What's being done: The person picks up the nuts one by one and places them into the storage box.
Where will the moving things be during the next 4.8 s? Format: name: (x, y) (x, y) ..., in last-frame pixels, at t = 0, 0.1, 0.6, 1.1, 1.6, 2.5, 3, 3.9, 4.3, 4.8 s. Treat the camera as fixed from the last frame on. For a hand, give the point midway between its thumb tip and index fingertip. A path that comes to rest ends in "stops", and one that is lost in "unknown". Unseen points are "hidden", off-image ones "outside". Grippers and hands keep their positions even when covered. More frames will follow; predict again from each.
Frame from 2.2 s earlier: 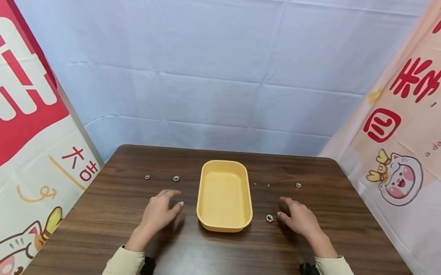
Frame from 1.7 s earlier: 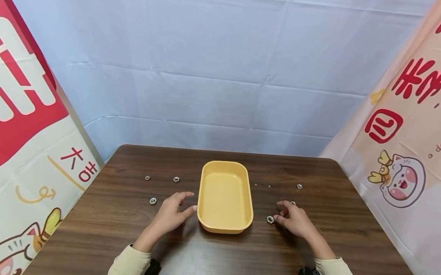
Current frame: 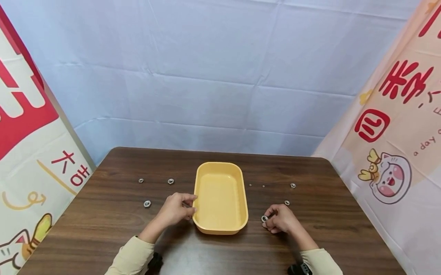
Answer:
large silver hex nut: (264, 218) (264, 219) (265, 216) (267, 211) (264, 211) (250, 193) (242, 188) (225, 182) (222, 185) (205, 197)
right hand: (270, 221) (270, 221) (271, 219) (272, 214) (269, 214) (256, 195) (248, 189) (231, 181) (227, 184) (228, 189)

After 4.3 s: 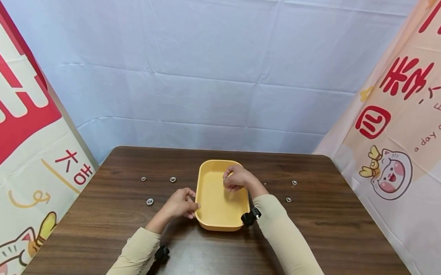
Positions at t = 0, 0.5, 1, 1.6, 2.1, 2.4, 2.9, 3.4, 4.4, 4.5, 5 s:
large silver hex nut: (225, 181) (208, 192) stops
right hand: (229, 182) (230, 186) (227, 187) (228, 187) (234, 188) (240, 188) (252, 189) (260, 192) (262, 188) (262, 186) (260, 183)

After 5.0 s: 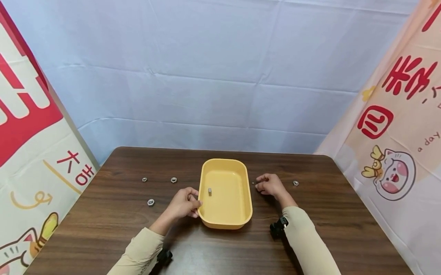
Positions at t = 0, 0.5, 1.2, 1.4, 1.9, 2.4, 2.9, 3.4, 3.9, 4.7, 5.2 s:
tiny silver nut: (253, 183) (253, 183) (252, 183) (252, 184) (252, 185) (255, 185) (260, 185) (260, 184) (262, 184) (254, 179) (247, 176)
right hand: (262, 183) (258, 185) (257, 186) (257, 185) (258, 187) (260, 186) (263, 183) (263, 184) (265, 184) (257, 179) (250, 177)

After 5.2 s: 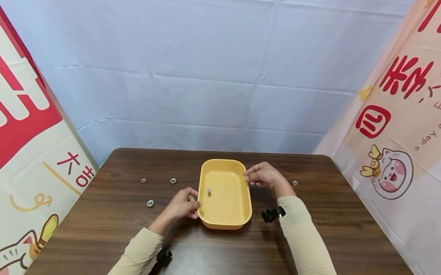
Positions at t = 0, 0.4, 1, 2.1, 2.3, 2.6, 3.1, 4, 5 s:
tiny silver nut: (247, 176) (240, 176) (231, 180) hidden hidden hidden (228, 191) stops
right hand: (249, 177) (244, 176) (239, 181) (225, 187) (224, 189) (226, 187) (234, 186) (251, 183) (265, 187)

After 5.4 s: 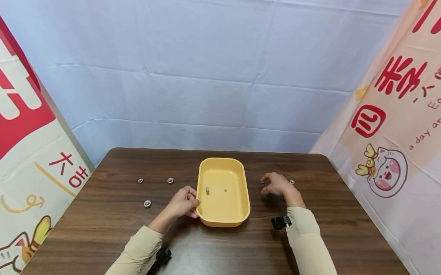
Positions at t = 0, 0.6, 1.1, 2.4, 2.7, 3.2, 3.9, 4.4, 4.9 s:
right hand: (266, 186) (268, 184) (267, 183) (269, 186) (268, 185) (267, 184) (266, 183) (264, 183) (260, 179)

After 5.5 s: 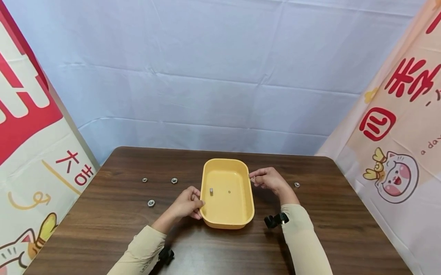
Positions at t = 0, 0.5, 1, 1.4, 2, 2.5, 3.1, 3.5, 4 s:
tiny silver nut: (254, 178) (245, 176) (236, 177) (230, 180) (230, 185) hidden hidden hidden (234, 181)
right hand: (257, 178) (248, 176) (241, 178) (235, 180) (240, 181) (228, 183) (229, 185) (233, 186) (245, 185)

